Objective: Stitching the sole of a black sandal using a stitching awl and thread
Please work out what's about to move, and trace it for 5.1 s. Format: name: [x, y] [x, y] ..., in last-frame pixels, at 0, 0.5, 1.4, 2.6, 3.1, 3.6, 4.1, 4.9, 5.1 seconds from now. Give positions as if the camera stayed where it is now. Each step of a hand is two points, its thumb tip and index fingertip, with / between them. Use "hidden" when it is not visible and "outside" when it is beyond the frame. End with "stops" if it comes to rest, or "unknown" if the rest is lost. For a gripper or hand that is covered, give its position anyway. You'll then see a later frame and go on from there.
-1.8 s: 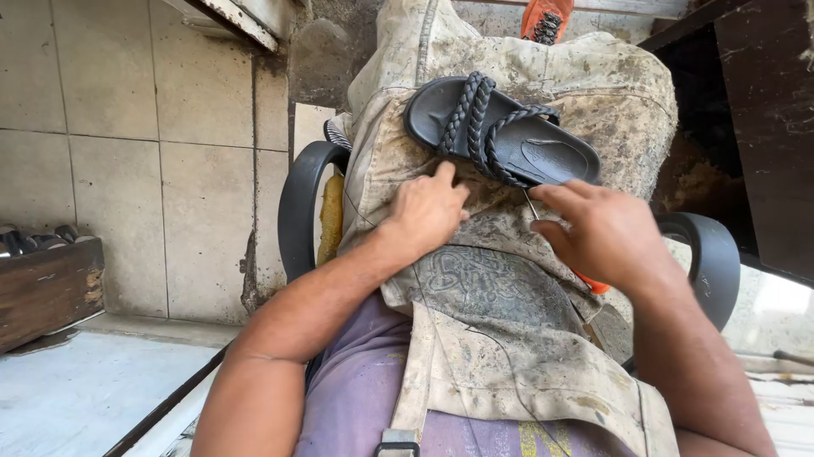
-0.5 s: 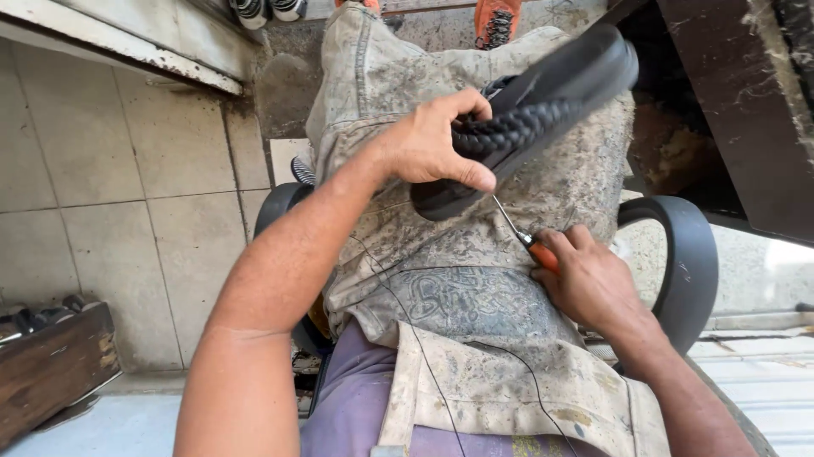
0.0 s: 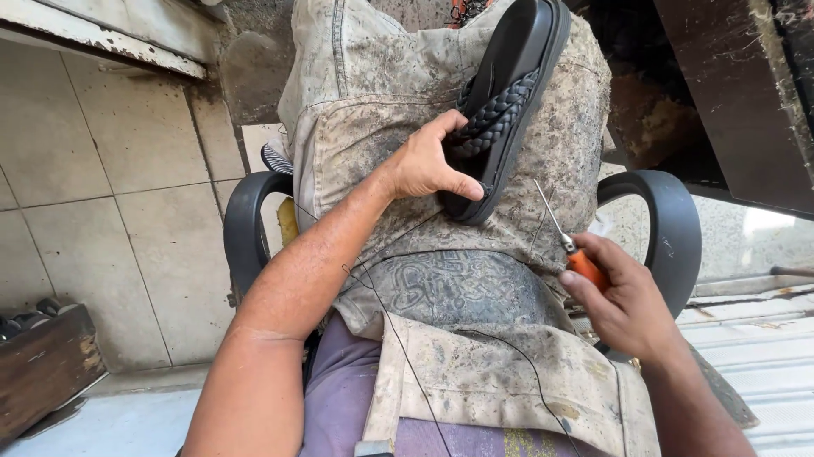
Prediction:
black sandal with braided straps: [506, 112] [479, 114] [495, 121] [505, 130] [497, 119] [495, 119] [496, 116] [507, 133] [507, 133]
orange-handled stitching awl: [572, 251] [541, 251] [523, 245] [539, 248] [527, 247] [521, 248] [507, 243] [541, 233] [541, 233]
black thread: [397, 336] [397, 336] [397, 336] [397, 336] [397, 336] [397, 336] [397, 336] [397, 336] [418, 413]
left hand: [481, 195]/[469, 142] [436, 191]/[467, 126] [443, 195]/[485, 153] [454, 229]/[479, 161] [446, 222]/[477, 140] [447, 226]/[476, 139] [444, 222]/[476, 139] [323, 414]/[407, 294] [385, 390]/[395, 390]
right hand: [566, 277]/[570, 239] [547, 272]/[545, 238] [533, 262]/[523, 231] [553, 271]/[533, 237] [536, 256]/[517, 228] [525, 253]/[504, 222] [513, 244]/[493, 220] [546, 321]/[526, 268] [586, 450]/[617, 430]

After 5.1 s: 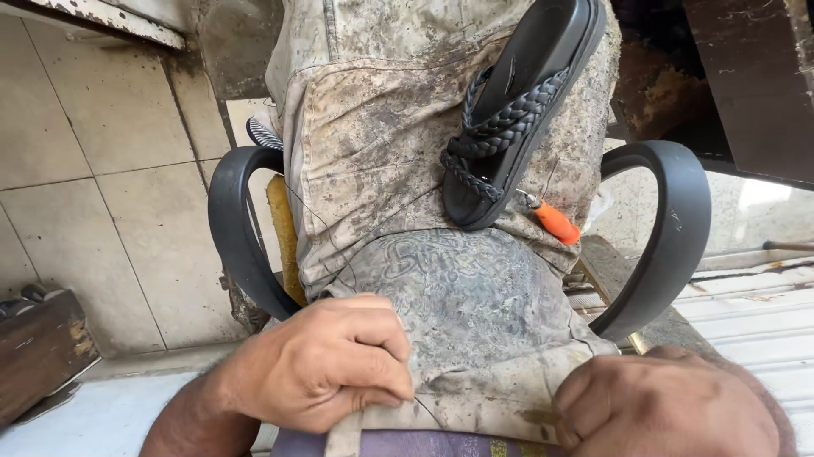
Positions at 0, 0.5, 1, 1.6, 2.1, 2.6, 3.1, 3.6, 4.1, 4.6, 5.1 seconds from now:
black sandal with braided straps: [521, 112] [521, 112] [521, 112] [521, 112] [526, 112] [518, 109] [492, 111] [484, 109] [485, 108] [461, 109] [467, 107]
orange-handled stitching awl: [547, 216] [547, 216] [547, 216] [547, 216] hidden hidden hidden hidden [636, 261] [564, 234] [494, 208]
black thread: [426, 409] [233, 240] [420, 210] [341, 198] [336, 200] [334, 201] [327, 202] [332, 198] [553, 218] [347, 181] [334, 202]
left hand: [400, 401]/[408, 397] [162, 242]/[129, 232] [427, 320]/[423, 189] [397, 263]/[401, 273] [471, 238]/[469, 177] [467, 226]/[466, 166] [454, 216]/[448, 184] [470, 228]/[441, 189] [491, 239]/[445, 202] [473, 229]/[424, 213] [201, 216]/[224, 220]
right hand: outside/[657, 444] [614, 276]/[594, 269] [433, 246]/[455, 255] [448, 267]/[449, 265] [516, 194]/[513, 194] [502, 189]/[501, 193] [486, 202]/[494, 195] [483, 192]/[517, 201] [589, 291]/[641, 303] [689, 268]/[718, 243] [450, 212]/[489, 149]

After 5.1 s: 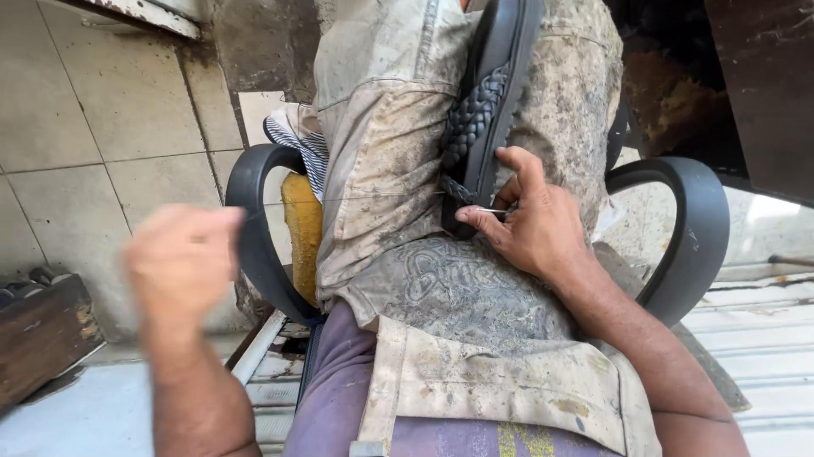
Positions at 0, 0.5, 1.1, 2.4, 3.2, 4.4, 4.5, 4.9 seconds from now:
black sandal with braided straps: [486, 112] [498, 105] [492, 111] [511, 115] [503, 98] [489, 100] stops
orange-handled stitching awl: [506, 212] [704, 267] [564, 245] [560, 246] [523, 213] [502, 202] [499, 201] [496, 199]
black thread: [343, 199] [298, 190] [271, 182] stops
left hand: [217, 212]/[240, 217] [506, 234]/[463, 114] [452, 202]/[433, 118] [468, 217]/[478, 147] [458, 219]/[462, 183] [457, 219]/[449, 184] stops
right hand: [463, 215]/[505, 153] [740, 191]/[763, 169] [551, 277]/[552, 224] [559, 282]/[549, 227] [553, 252]/[538, 222] [541, 242]/[518, 208] [539, 241]/[516, 209] [534, 236]/[511, 204]

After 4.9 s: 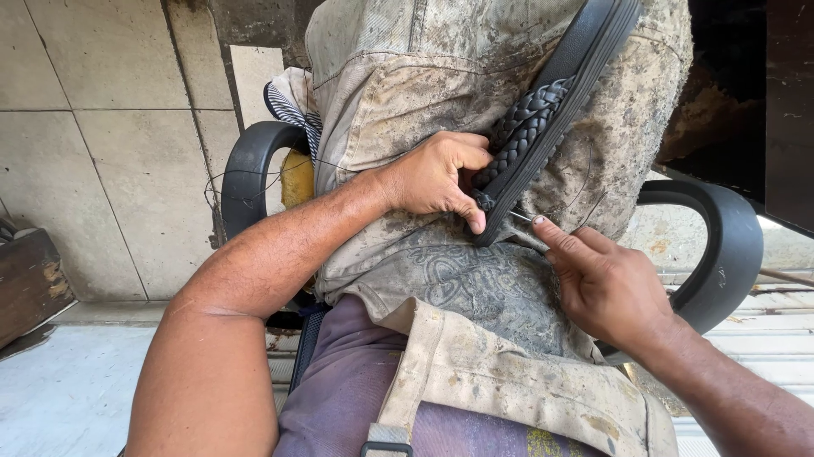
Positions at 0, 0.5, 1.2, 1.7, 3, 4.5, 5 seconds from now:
black sandal with braided straps: [547, 117] [546, 119] [548, 120] [603, 139] [522, 204] [483, 169] [484, 169]
orange-handled stitching awl: [529, 220] [525, 216] [542, 217] [697, 245] [578, 321] [522, 287] [524, 277]
left hand: [484, 233]/[475, 192] [485, 233]/[475, 191] [497, 238]/[498, 186] [570, 178]/[608, 40] [520, 253]/[551, 198] [420, 225]/[440, 135] [426, 233]/[449, 142]
right hand: [558, 257]/[538, 220] [550, 252]/[533, 219] [567, 251]/[548, 211] [713, 233]/[675, 182] [559, 266]/[568, 272] [533, 313]/[519, 274] [533, 303]/[524, 267]

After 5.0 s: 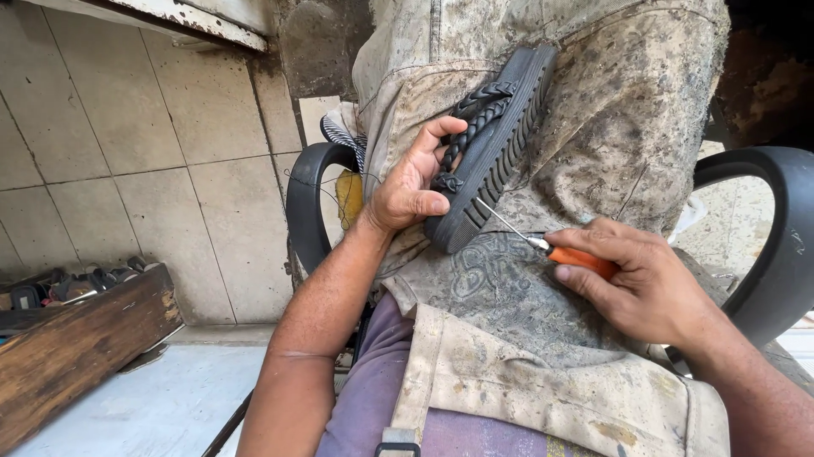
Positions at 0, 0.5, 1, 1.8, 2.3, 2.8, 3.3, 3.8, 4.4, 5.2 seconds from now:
black sandal with braided straps: [493, 146] [501, 153] [474, 148] [476, 147] [479, 146] [478, 151] [493, 167] [530, 165] [503, 159] [588, 126]
orange-handled stitching awl: [549, 249] [589, 256] [596, 244] [571, 222] [556, 217] [553, 216] [625, 215] [641, 231] [542, 192] [695, 175]
left hand: [443, 206]/[463, 129] [472, 225]/[517, 146] [466, 230]/[512, 152] [465, 226]/[512, 147] [465, 226]/[509, 147] [463, 222]/[508, 144] [474, 151]/[507, 75] [541, 190]/[551, 90] [493, 213]/[500, 114] [531, 192]/[540, 80]
right hand: [561, 273]/[549, 239] [610, 281]/[598, 250] [616, 257]/[603, 231] [597, 234]/[572, 209] [585, 233]/[554, 206] [575, 227]/[549, 203] [636, 206]/[602, 181] [649, 218]/[619, 191] [606, 230]/[547, 197] [677, 115]/[672, 116]

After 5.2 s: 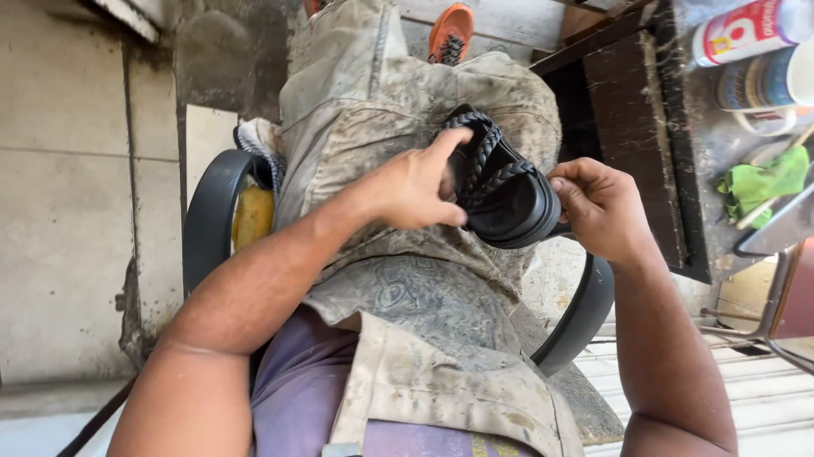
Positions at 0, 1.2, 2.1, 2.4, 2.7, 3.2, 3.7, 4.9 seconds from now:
black sandal with braided straps: [499, 178] [465, 188] [452, 193] [445, 194] [449, 198] [445, 185] [444, 182] [448, 197]
orange-handled stitching awl: [560, 223] hidden hidden [530, 293] [527, 295] [521, 297] [515, 299] [500, 263]
black thread: hidden [452, 243] [344, 178] [336, 174] [343, 175] [479, 265] [471, 239] [474, 192]
left hand: [459, 221]/[469, 137] [420, 267]/[423, 271] [454, 290]/[445, 214] [444, 288]/[428, 231] [461, 293]/[433, 238] [449, 265]/[418, 198] [444, 263]/[412, 198] [476, 203]/[477, 203]
right hand: [551, 182]/[547, 181] [510, 214]/[505, 216] [477, 227]/[475, 230] [464, 242]/[471, 243] [462, 245]/[480, 255] [499, 305]/[513, 280] [494, 263]/[505, 250] [491, 200]/[518, 176]

